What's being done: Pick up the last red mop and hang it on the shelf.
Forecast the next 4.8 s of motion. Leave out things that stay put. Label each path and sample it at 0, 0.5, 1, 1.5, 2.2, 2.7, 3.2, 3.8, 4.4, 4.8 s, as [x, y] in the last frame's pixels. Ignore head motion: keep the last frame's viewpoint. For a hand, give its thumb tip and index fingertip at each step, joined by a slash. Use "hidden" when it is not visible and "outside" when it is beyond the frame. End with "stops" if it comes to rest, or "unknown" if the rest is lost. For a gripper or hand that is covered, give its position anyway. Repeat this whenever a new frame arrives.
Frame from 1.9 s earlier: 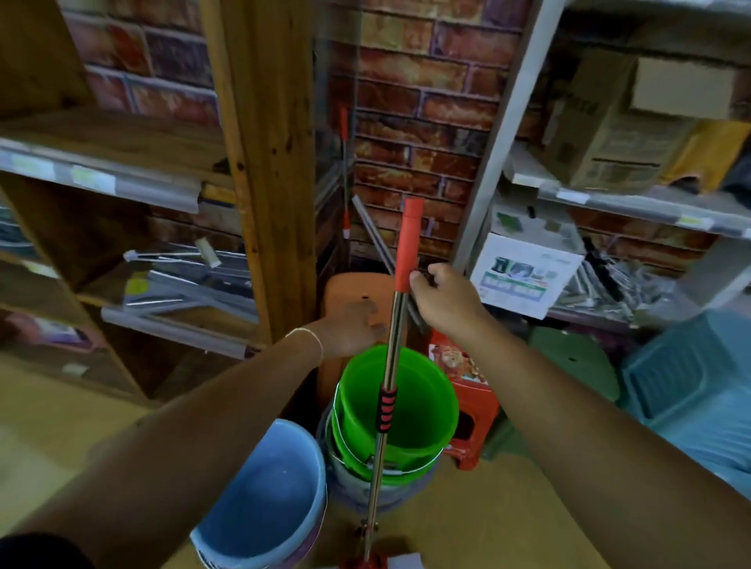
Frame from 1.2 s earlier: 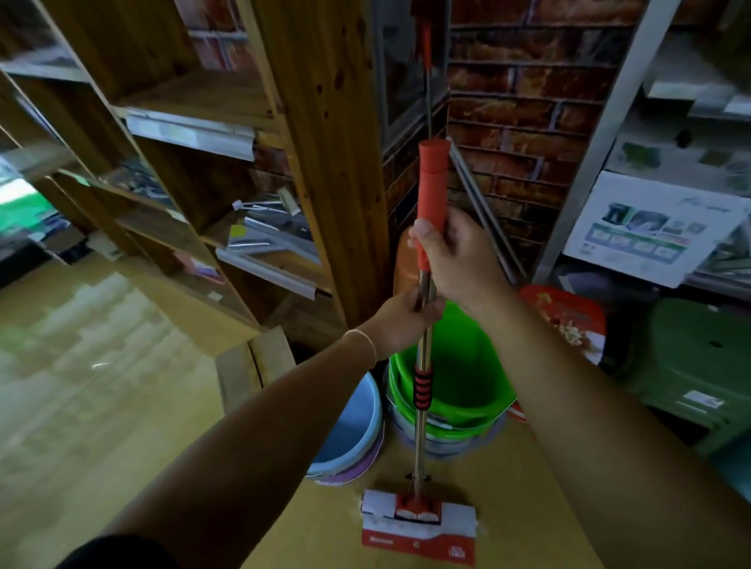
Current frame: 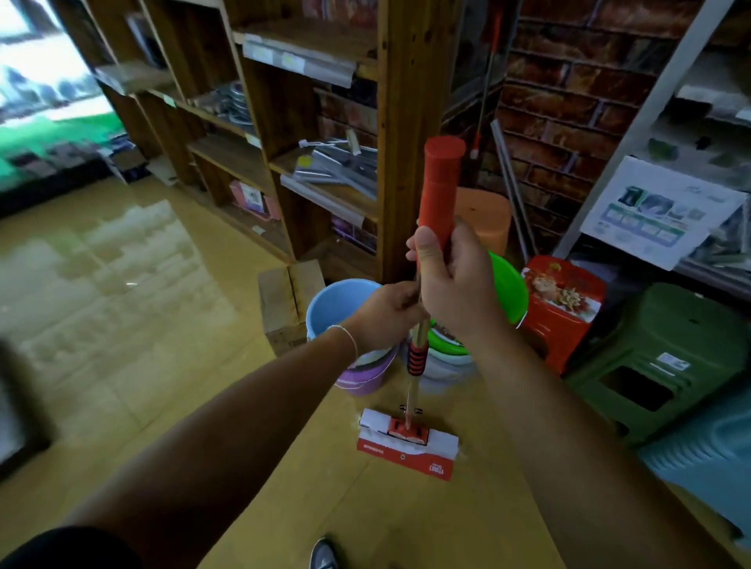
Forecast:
red mop with steel pole: [417, 359] [236, 417] outside outside outside outside hidden hidden hidden hidden
left hand: [428, 307]/[429, 311] [222, 303]/[222, 315] outside outside outside unknown
right hand: [419, 223]/[417, 225] [52, 153]/[69, 176] outside unknown

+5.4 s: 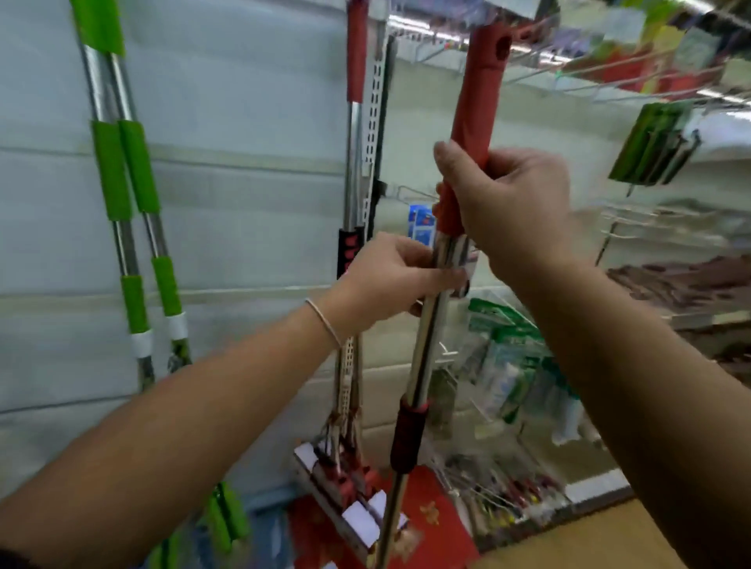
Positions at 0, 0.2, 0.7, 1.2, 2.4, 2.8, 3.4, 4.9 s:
red mop with steel pole: [408, 436] [384, 403] [361, 315] [358, 287] [342, 283] [347, 281] [351, 288] [326, 358]
left hand: [462, 273]/[452, 281] [421, 241]/[416, 251] [396, 165]/[387, 178] [391, 127]/[388, 136] [369, 125]/[359, 147] [366, 163]/[358, 182] [363, 213]/[361, 228] [345, 409]/[321, 389]
right hand: [441, 139]/[443, 188] [393, 123]/[399, 162] [369, 52]/[375, 80] [371, 20]/[382, 51] [344, 55]/[358, 75] [347, 105]/[351, 129] [343, 146]/[355, 175] [353, 369]/[357, 366]

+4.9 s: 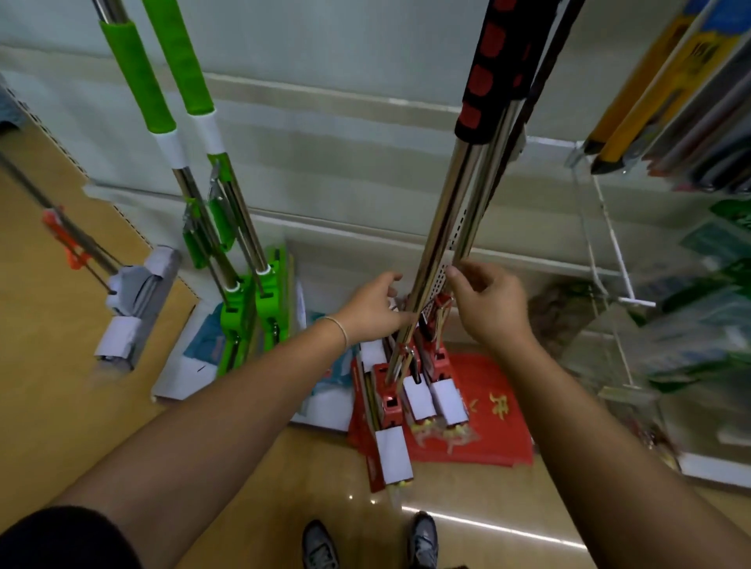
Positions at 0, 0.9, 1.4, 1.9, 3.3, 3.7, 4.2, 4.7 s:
red mop with steel pole: [459, 176] [459, 176] [459, 176] [459, 176] [464, 206] [440, 198] [454, 215] [455, 223]
red mop with steel pole: [493, 170] [474, 212] [474, 219] [486, 221] [493, 218] [483, 204] [461, 246] [458, 254]
red mop with steel pole: [476, 170] [476, 170] [446, 227] [447, 232] [455, 214] [459, 212] [434, 211] [437, 217]
left hand: [420, 314]/[400, 273] [423, 302]/[431, 278] [434, 293]/[436, 288] [429, 304]/[428, 310] [463, 318]/[432, 296] [445, 311]/[420, 270] [442, 321]/[414, 281] [442, 319]/[421, 278]
right hand: [448, 268]/[459, 261] [428, 311]/[439, 307] [435, 320]/[438, 308] [446, 313]/[449, 307] [446, 316]/[448, 308] [439, 315]/[438, 303] [436, 297]/[434, 286] [436, 288]/[449, 288]

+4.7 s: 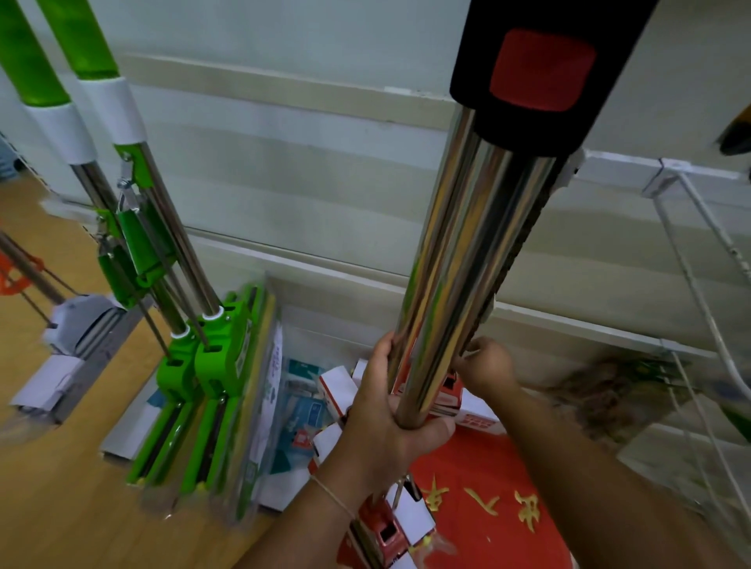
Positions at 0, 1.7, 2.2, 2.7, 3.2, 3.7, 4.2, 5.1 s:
red mop with steel pole: [475, 264] [482, 272] [485, 245] [480, 257] [464, 280] [471, 280] [464, 260] [441, 302]
red mop with steel pole: [479, 311] [446, 339] stops
red mop with steel pole: [437, 241] hidden hidden [456, 281] [481, 235] stops
left hand: [450, 415]/[421, 344] [446, 441]/[436, 434] [448, 418]/[433, 418] [456, 435]/[431, 435] [475, 468]/[451, 464] [474, 474]/[475, 450] [475, 408]/[455, 402] [458, 381]/[451, 379]

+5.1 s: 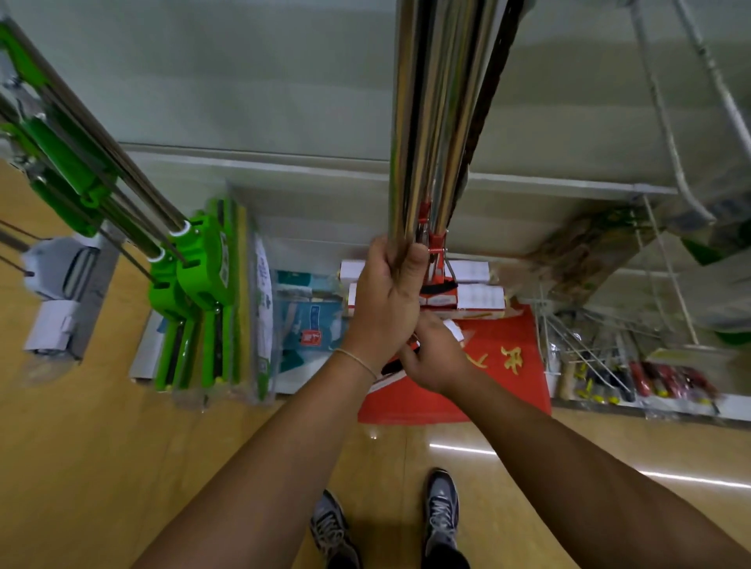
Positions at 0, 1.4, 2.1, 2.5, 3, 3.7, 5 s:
red mop with steel pole: [408, 176] [434, 74] outside outside outside outside outside
left hand: [423, 242]/[421, 246] [449, 191]/[459, 191] outside outside outside outside outside
right hand: [392, 338]/[397, 330] [464, 136]/[472, 102] unknown

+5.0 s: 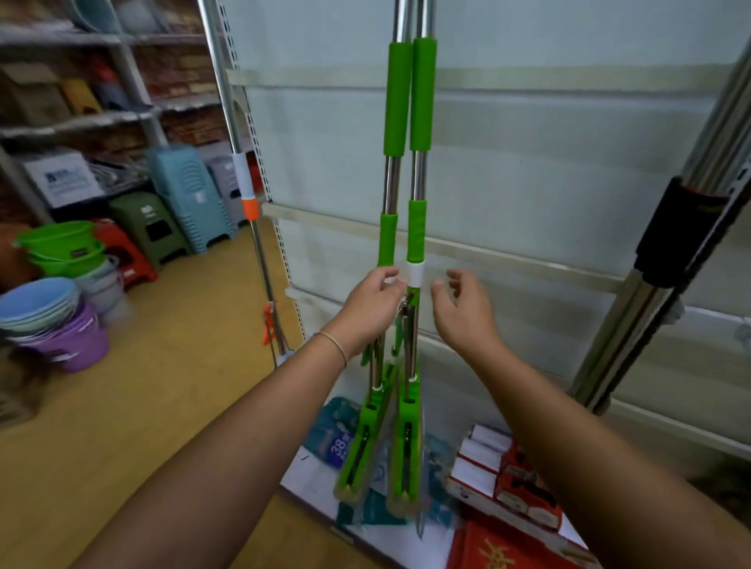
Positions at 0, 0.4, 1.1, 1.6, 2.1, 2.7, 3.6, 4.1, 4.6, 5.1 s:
green sponge mop: [387, 241] [387, 241] [390, 245] [387, 248] [359, 250] [345, 246] [358, 251] [367, 258] [390, 256] [405, 253]
green sponge mop: [417, 232] [417, 232] [415, 232] [412, 229] [393, 219] [392, 205] [370, 183] stops
left hand: [403, 275]/[400, 268] [350, 272]/[352, 262] [397, 281]/[391, 275] [388, 287]/[388, 295] [364, 292]/[353, 302] [349, 287]/[341, 292] [365, 289]/[357, 306] [372, 293]/[364, 308] [393, 293]/[393, 298] [405, 291]/[400, 291]
right hand: [437, 281]/[448, 275] [393, 292]/[418, 288] [389, 307]/[407, 306] [395, 318]/[414, 310] [389, 313]/[399, 304] [400, 296]/[403, 285] [332, 352]/[354, 336] [333, 342]/[335, 342] [370, 349]/[372, 338] [385, 339]/[395, 325]

